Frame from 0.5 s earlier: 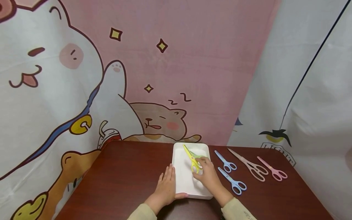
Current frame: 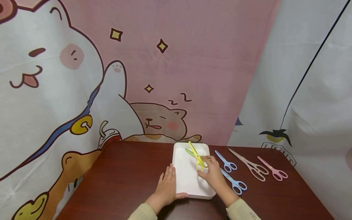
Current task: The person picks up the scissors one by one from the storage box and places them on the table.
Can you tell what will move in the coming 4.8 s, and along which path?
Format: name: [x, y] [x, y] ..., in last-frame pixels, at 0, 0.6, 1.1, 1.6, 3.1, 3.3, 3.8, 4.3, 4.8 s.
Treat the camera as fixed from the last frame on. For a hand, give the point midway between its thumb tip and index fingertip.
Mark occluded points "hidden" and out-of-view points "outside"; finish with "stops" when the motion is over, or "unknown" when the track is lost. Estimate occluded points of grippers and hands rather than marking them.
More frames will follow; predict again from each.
yellow scissors: [198, 158] [206, 157] [213, 158] [219, 159] [243, 167] [244, 168] [248, 169] [251, 173] [252, 177]
right hand: [203, 165] [211, 164] [218, 164] [224, 167] [248, 174] [251, 175] [254, 177] [258, 182] [261, 185]

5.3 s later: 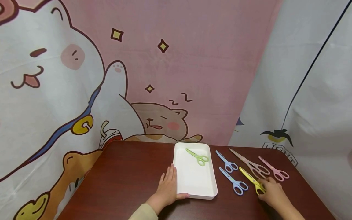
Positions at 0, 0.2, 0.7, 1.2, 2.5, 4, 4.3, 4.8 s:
right hand: [263, 189] [264, 190] [264, 192] [262, 189] [234, 169] [196, 159] [194, 158] [196, 155]

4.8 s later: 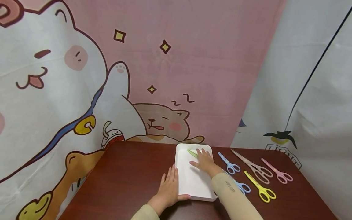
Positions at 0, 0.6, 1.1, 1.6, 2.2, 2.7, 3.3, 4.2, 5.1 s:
light green scissors: [195, 155] [197, 156] [197, 159] [197, 160] [197, 152] [199, 151] [200, 152] [210, 155] [222, 159]
right hand: [198, 156] [200, 161] [202, 165] [202, 166] [201, 157] [202, 157] [204, 158] [214, 160] [227, 164]

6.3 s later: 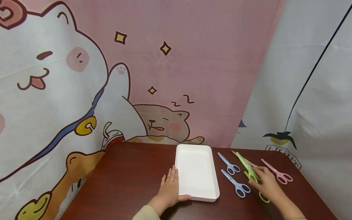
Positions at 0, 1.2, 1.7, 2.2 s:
light green scissors: [249, 169] [266, 174] [274, 177] [282, 181]
right hand: [254, 176] [272, 182] [281, 185] [287, 189]

